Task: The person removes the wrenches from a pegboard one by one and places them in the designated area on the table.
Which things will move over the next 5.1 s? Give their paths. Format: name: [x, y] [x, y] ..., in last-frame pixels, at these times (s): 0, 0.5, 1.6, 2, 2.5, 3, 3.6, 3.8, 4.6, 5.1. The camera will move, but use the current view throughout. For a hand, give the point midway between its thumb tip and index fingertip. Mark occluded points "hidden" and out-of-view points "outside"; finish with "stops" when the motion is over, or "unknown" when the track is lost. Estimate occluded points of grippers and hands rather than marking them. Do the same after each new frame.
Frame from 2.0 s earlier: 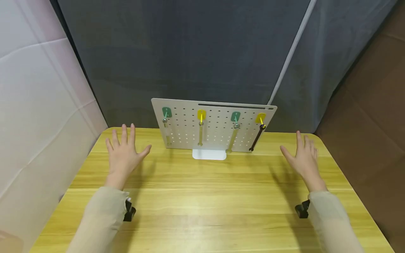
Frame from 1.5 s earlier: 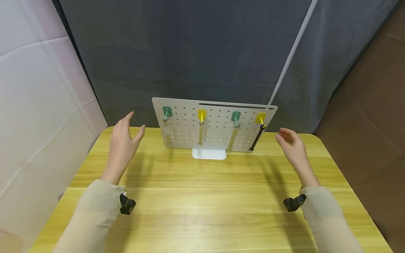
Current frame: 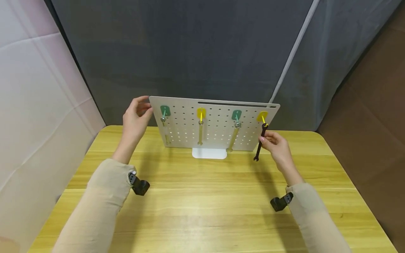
purple wrench: [261, 142] [263, 146] [268, 148] [271, 154] [271, 165] [269, 171] stops
right hand: [252, 136] [253, 139] [259, 138] [261, 145] [260, 158] [260, 165] [261, 168] [262, 167] [241, 141] [228, 135]

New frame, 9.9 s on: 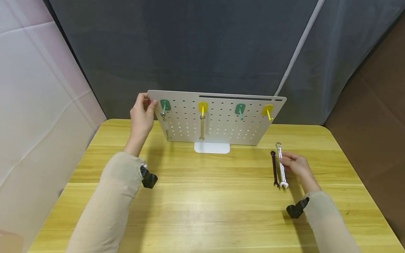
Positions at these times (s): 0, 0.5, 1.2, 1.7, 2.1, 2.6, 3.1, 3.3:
right hand: [270, 155] [272, 161] [273, 164] [273, 165] [273, 164] [264, 150] [220, 137] [207, 134]

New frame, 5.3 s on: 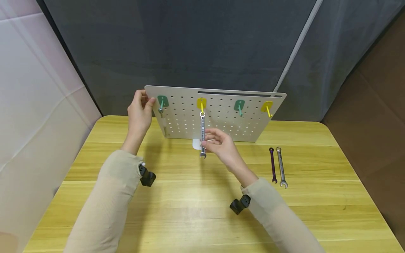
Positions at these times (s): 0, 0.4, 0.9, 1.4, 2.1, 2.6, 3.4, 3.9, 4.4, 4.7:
small silver wrench: [202, 135] [202, 135] [206, 134] [229, 144] [271, 157] [288, 162] [291, 168] stops
right hand: [194, 137] [193, 137] [198, 136] [220, 146] [260, 155] [277, 161] [282, 167] stops

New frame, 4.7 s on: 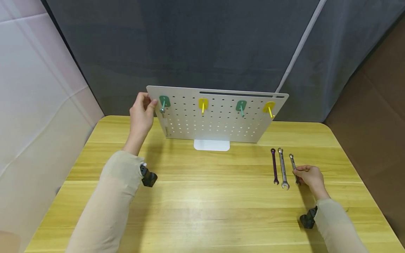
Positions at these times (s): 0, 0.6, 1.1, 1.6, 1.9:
right hand: [285, 171] [286, 166] [261, 148] [211, 142] [191, 135]

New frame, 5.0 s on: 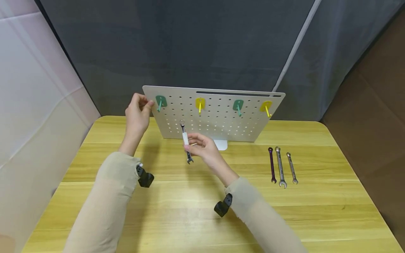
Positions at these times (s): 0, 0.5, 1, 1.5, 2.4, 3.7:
silver wrench with white label: [187, 144] [224, 149] [260, 149] [287, 151] [302, 167] [301, 168]
right hand: [177, 142] [214, 149] [249, 147] [275, 151] [293, 166] [293, 169]

